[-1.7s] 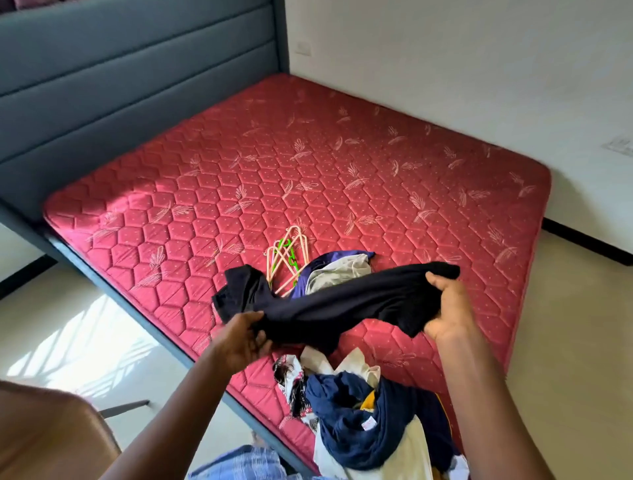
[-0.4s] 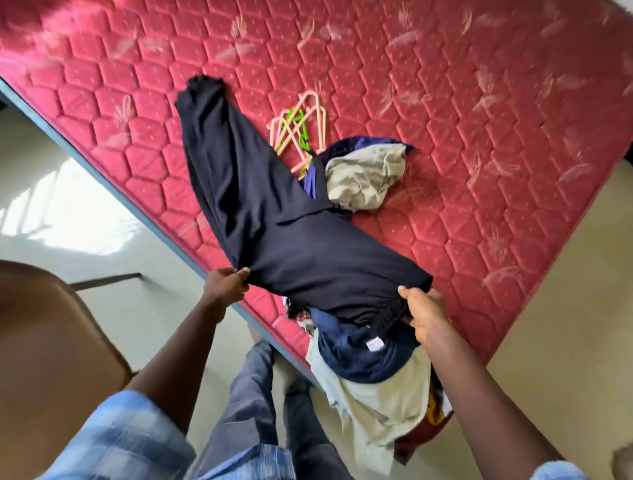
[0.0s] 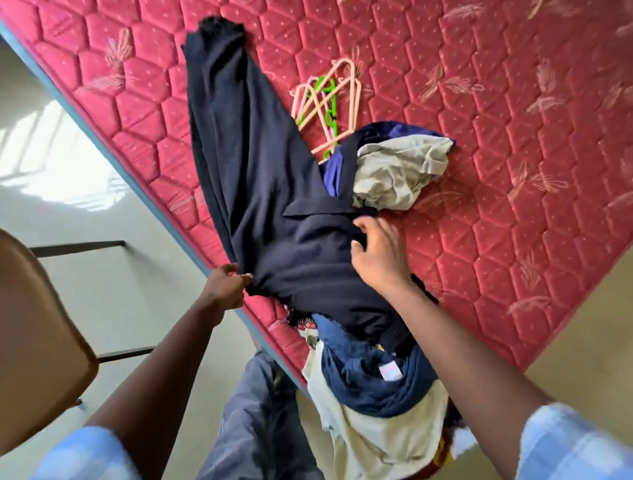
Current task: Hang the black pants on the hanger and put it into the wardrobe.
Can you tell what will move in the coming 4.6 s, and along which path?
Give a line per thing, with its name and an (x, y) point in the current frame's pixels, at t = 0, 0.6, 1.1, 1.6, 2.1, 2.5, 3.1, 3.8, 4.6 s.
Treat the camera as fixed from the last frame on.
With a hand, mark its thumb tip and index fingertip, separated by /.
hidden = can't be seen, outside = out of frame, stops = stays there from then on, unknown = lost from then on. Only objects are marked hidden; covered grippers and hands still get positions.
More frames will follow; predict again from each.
black pants: (287, 228) (280, 210) (282, 211) (277, 207) (271, 209) (271, 207) (274, 207) (261, 215) (277, 211)
left hand: (251, 277)/(245, 271) (246, 237)/(241, 247) (242, 242)/(241, 251) (240, 242)/(241, 249) (232, 217)/(236, 226) (225, 218)/(219, 220) (217, 203)/(231, 210) (216, 215)/(215, 213) (241, 218)/(234, 221)
right hand: (354, 245)/(355, 224) (309, 212)/(315, 192) (315, 213)/(312, 189) (360, 150)/(373, 140) (319, 179)/(319, 183) (299, 180)/(303, 182) (299, 191)/(302, 189) (267, 199)/(284, 203) (306, 190)/(311, 179)

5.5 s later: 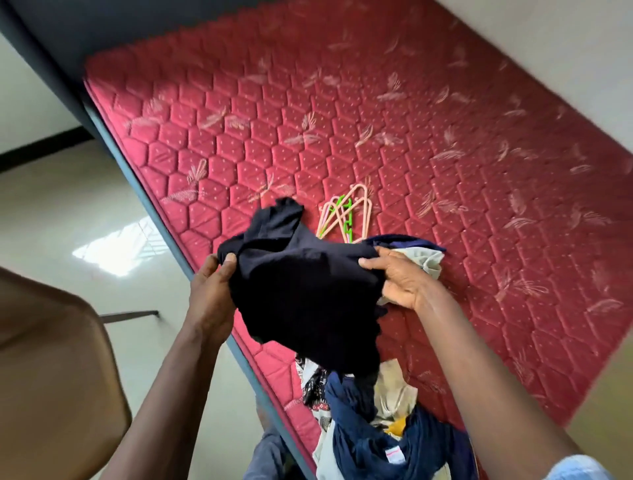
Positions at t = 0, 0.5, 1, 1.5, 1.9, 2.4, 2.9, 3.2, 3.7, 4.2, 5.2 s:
black pants: (307, 287) (334, 329) (393, 379) (393, 395) (414, 373) (389, 388) (337, 348) (256, 282) (255, 240) (300, 292) (292, 307)
left hand: (234, 257)/(242, 255) (230, 205)/(234, 218) (273, 201)/(276, 216) (280, 197)/(299, 211) (278, 208)/(278, 195) (285, 191)/(291, 186) (222, 256)/(232, 195) (167, 162)/(177, 148) (311, 157)/(322, 157) (377, 333)/(389, 326) (233, 266)/(215, 255)
right hand: (356, 265)/(351, 252) (472, 283)/(465, 251) (508, 360)/(506, 295) (554, 356)/(569, 338) (566, 360)/(586, 342) (563, 361)/(582, 352) (462, 338)/(476, 306) (346, 290)/(357, 294) (297, 300)/(302, 309) (326, 393)/(329, 402) (274, 265)/(279, 251)

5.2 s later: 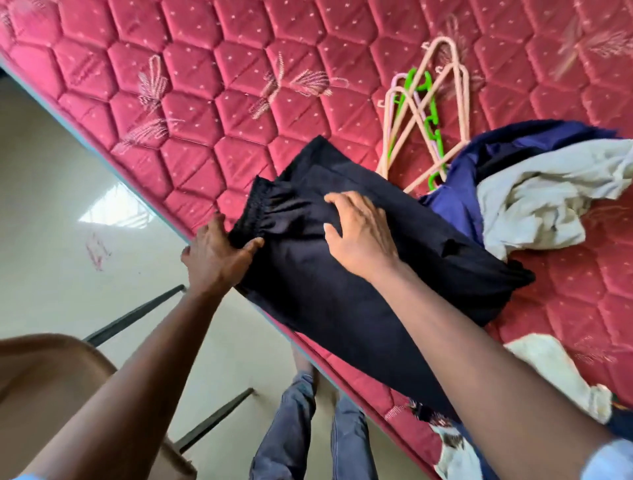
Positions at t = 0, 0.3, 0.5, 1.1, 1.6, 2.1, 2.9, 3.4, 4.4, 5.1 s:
black pants: (371, 287) (363, 273) (364, 269) (358, 278) (360, 282) (361, 272) (371, 285) (364, 277) (365, 275) (364, 269)
left hand: (260, 238)/(228, 225) (269, 257)/(274, 228) (257, 267)/(264, 219) (253, 263)/(222, 232) (271, 269)/(249, 238) (303, 261)/(273, 244) (235, 245)/(230, 246) (271, 222)/(269, 220) (264, 243)/(265, 231) (258, 254)/(254, 254)
right hand: (327, 227)/(329, 199) (322, 225)/(291, 173) (320, 224)/(288, 203) (297, 242)/(275, 220) (297, 245)/(286, 214) (338, 234)/(321, 226) (353, 248)/(350, 233) (359, 266)/(343, 264) (334, 166)/(326, 165) (318, 174)/(322, 158)

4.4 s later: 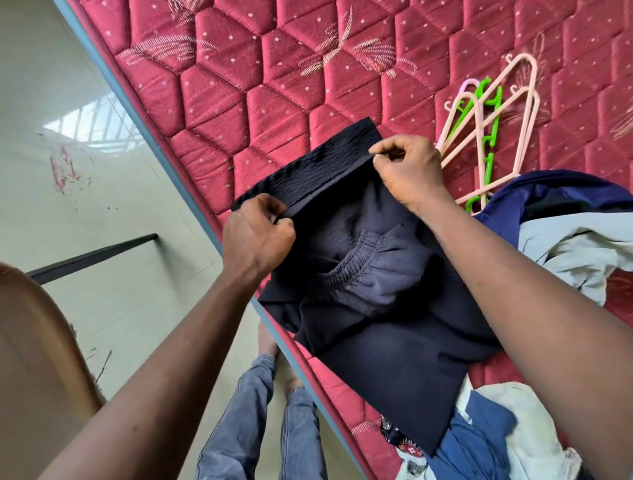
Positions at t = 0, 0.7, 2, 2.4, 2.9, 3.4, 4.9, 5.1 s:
black pants: (381, 287) (380, 279) (372, 274) (376, 267) (370, 274) (383, 282) (373, 295) (372, 289)
left hand: (280, 223)/(283, 209) (266, 232)/(262, 230) (243, 209)/(239, 213) (235, 193)/(230, 188) (340, 270)/(312, 236) (341, 328)/(344, 291) (311, 259)/(303, 245) (254, 283)/(252, 269)
right hand: (379, 159)/(370, 155) (357, 162)/(365, 145) (376, 144)/(374, 129) (368, 119)/(367, 106) (385, 238)/(363, 199) (436, 302)/(414, 276) (345, 245)/(343, 227) (377, 228)/(359, 214)

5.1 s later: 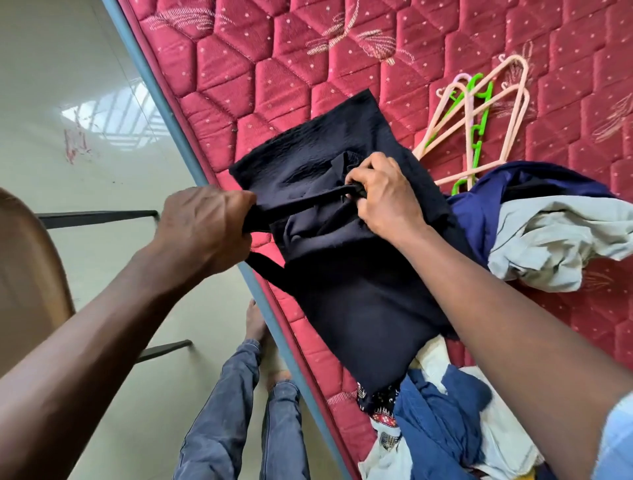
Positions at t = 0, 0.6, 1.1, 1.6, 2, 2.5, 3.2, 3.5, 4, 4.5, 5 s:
black pants: (356, 247) (356, 248) (359, 254) (376, 233) (362, 237) (369, 236) (373, 247) (359, 247) (361, 228) (368, 228) (373, 224)
left hand: (244, 226)/(243, 213) (211, 234)/(195, 247) (227, 200)/(250, 214) (367, 271)/(355, 264) (326, 314)/(316, 281) (315, 304)/(317, 306) (290, 240)/(279, 252) (297, 172)/(280, 152) (318, 193)/(315, 156) (315, 203)/(321, 163) (334, 156)/(301, 171)
right hand: (367, 197)/(350, 182) (370, 201)/(352, 185) (394, 195)/(390, 164) (387, 133)/(377, 108) (344, 234)/(382, 214) (359, 322)/(374, 304) (373, 291)/(375, 281) (335, 135)/(362, 132) (360, 169)/(352, 164) (333, 162)/(331, 156) (384, 131)/(368, 135)

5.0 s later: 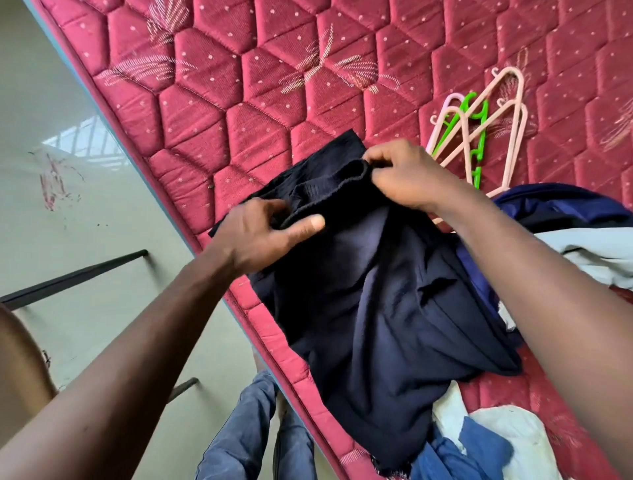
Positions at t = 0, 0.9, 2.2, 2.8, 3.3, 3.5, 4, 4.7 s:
black pants: (371, 287) (352, 288) (361, 290) (371, 293) (361, 284) (355, 284) (354, 290) (373, 293)
left hand: (321, 219)/(287, 230) (273, 190)/(267, 202) (314, 161)/(323, 182) (327, 203)/(322, 132) (315, 213)/(294, 167) (301, 205)/(285, 186) (286, 219)/(263, 170) (346, 326)/(340, 255)
right hand: (373, 179)/(356, 183) (345, 156)/(338, 148) (371, 237)/(383, 224) (374, 194)/(377, 173) (342, 163)/(342, 144) (337, 158)/(338, 138) (365, 162)/(373, 146) (540, 325)/(542, 328)

